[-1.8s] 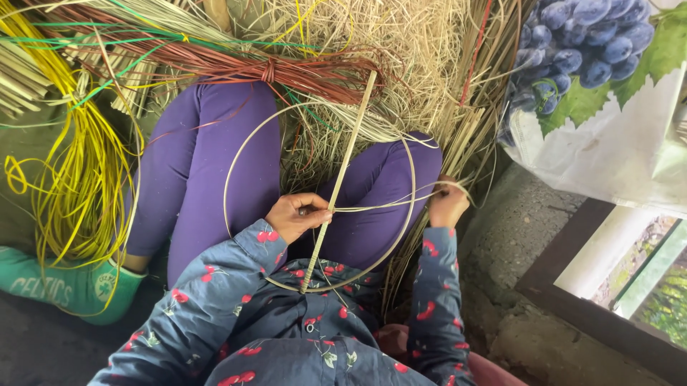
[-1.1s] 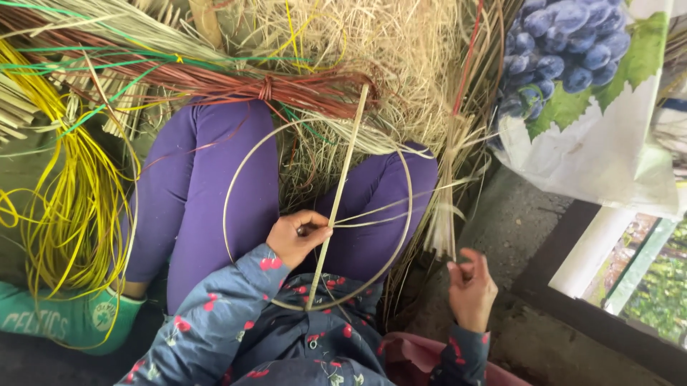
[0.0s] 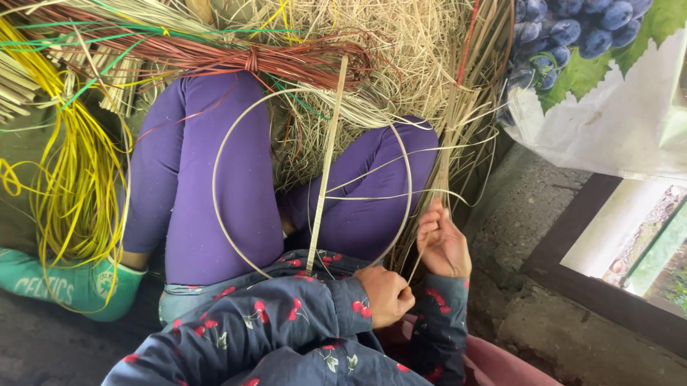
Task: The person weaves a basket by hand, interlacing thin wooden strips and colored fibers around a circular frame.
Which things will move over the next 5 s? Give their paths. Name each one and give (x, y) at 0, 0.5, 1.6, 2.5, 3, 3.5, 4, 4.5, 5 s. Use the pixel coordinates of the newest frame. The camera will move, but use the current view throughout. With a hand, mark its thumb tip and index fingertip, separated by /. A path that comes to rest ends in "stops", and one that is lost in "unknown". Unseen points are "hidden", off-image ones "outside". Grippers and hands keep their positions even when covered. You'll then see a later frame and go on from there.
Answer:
thin wooden strip: (427, 242) (418, 215) (309, 179) (320, 163) (269, 26) (450, 66) (476, 87) (465, 108) (436, 98)
bundle of wooden strips: (448, 145) (417, 151) stops
left hand: (408, 292)/(396, 301) (392, 297)/(379, 309) (138, 256)/(141, 281) (126, 160)/(131, 192) (17, 78)/(38, 99) (336, 135)/(334, 153) (351, 133)/(333, 163) (347, 171)/(337, 205) (313, 181)/(313, 200)
right hand: (446, 213)/(433, 200) (454, 150)/(450, 147) (515, 171)/(515, 162) (450, 217)/(456, 179) (513, 223)/(508, 214) (359, 121)/(355, 108) (359, 105)/(370, 101) (394, 92)/(402, 92) (399, 98)/(406, 94)

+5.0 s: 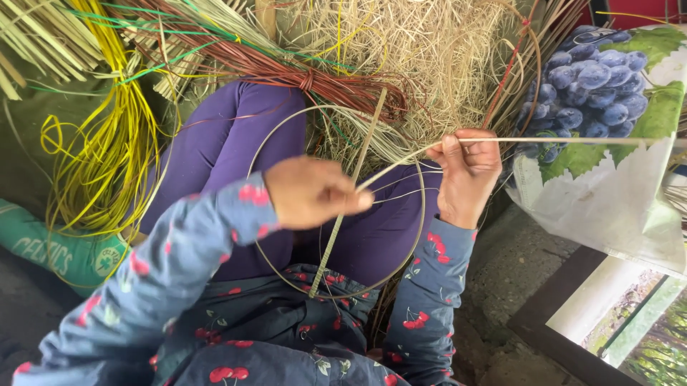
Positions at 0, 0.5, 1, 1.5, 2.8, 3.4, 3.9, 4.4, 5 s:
thin wooden strip: (483, 139) (451, 135) (422, 151) (391, 165) (337, 198) (432, 156) (432, 167) (360, 204) (242, 226)
left hand: (364, 187)/(354, 205) (411, 161)/(394, 172) (388, 194)/(368, 212) (419, 142)/(396, 168) (361, 122)/(372, 144) (407, 203)/(402, 211) (379, 175)/(378, 179) (334, 215)/(327, 225) (370, 187)/(369, 192)
right hand: (445, 134)/(453, 131) (428, 129)/(440, 128) (443, 129)/(454, 130) (429, 131)/(438, 125) (456, 146)/(468, 127) (477, 159)/(468, 147) (401, 157)/(412, 151) (448, 154)/(452, 150) (418, 168)/(419, 153)

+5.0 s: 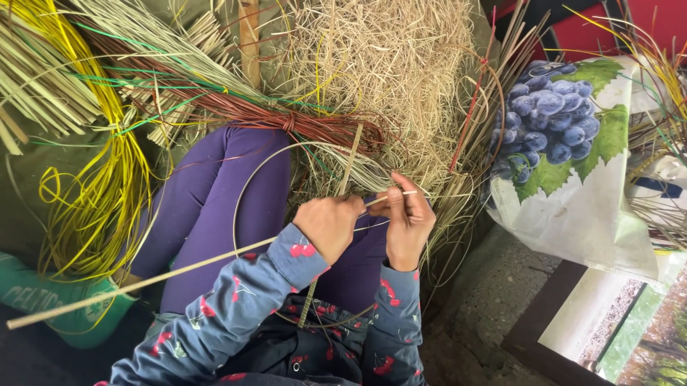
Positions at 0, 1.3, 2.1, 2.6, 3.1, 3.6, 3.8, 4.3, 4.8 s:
thin wooden strip: (236, 252) (201, 240) (320, 208) (453, 222) (492, 232) (498, 227) (484, 218) (473, 214) (469, 220)
left hand: (354, 209)/(354, 213) (352, 222)/(353, 224) (345, 211)/(352, 207) (343, 252)/(354, 239) (322, 236)/(328, 222) (360, 240)/(352, 242) (365, 242)/(351, 250) (371, 266)/(348, 284) (354, 235)/(347, 223)
right hand: (394, 188)/(395, 174) (384, 194)/(383, 182) (456, 204)/(456, 188) (492, 215)/(490, 204) (525, 243)/(513, 235) (360, 233)/(364, 225) (369, 226)/(367, 220) (413, 202)/(410, 203) (453, 208)/(443, 204)

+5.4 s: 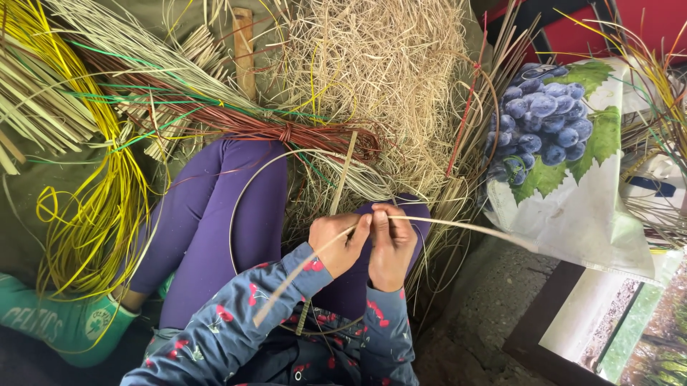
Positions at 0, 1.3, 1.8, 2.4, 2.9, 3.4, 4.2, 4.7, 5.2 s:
thin wooden strip: (399, 217) (316, 264) (348, 216) (345, 217) (361, 242) (353, 252) (349, 249) (365, 192) (332, 222)
left hand: (371, 212)/(354, 241) (362, 221)/(354, 251) (306, 209)/(314, 224) (247, 154)/(218, 122) (287, 170)/(276, 123) (322, 175)/(338, 165) (362, 207)/(373, 187) (294, 103)/(288, 93) (317, 216)/(316, 215)
right hand: (383, 211)/(376, 209) (388, 205)/(378, 204) (461, 218)/(453, 205) (461, 214)/(481, 201) (468, 212)/(478, 198) (432, 206)/(431, 189) (377, 202)/(372, 191) (437, 188)/(438, 180) (418, 215)/(419, 202)

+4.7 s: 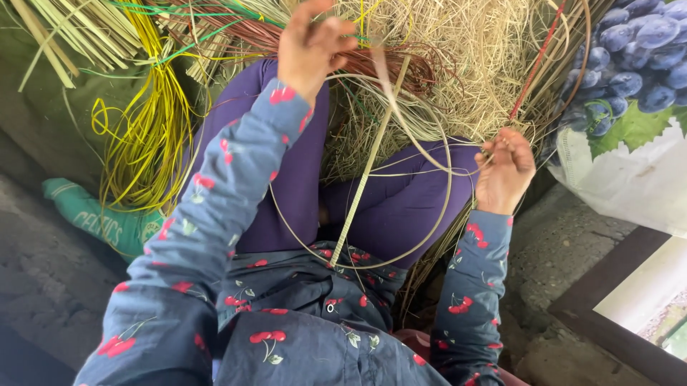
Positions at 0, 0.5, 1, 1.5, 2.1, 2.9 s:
circular basket frame with crossbar: (366, 174) (366, 158) (365, 165) (369, 187) (346, 185) (357, 172)
thin wooden strip: (413, 142) (375, 173) (368, 180) (453, 162) (463, 173) hidden
left hand: (343, 32)/(337, 19) (359, 166)/(358, 164) (355, 165)/(363, 159) (354, 180)/(356, 177) (333, 179)/(337, 178) (345, 157)/(350, 152)
right hand: (500, 142)/(502, 131) (470, 172)/(474, 157) (367, 188)/(367, 170) (412, 180)/(402, 174) (426, 194)/(437, 177) (526, 269)/(522, 239)

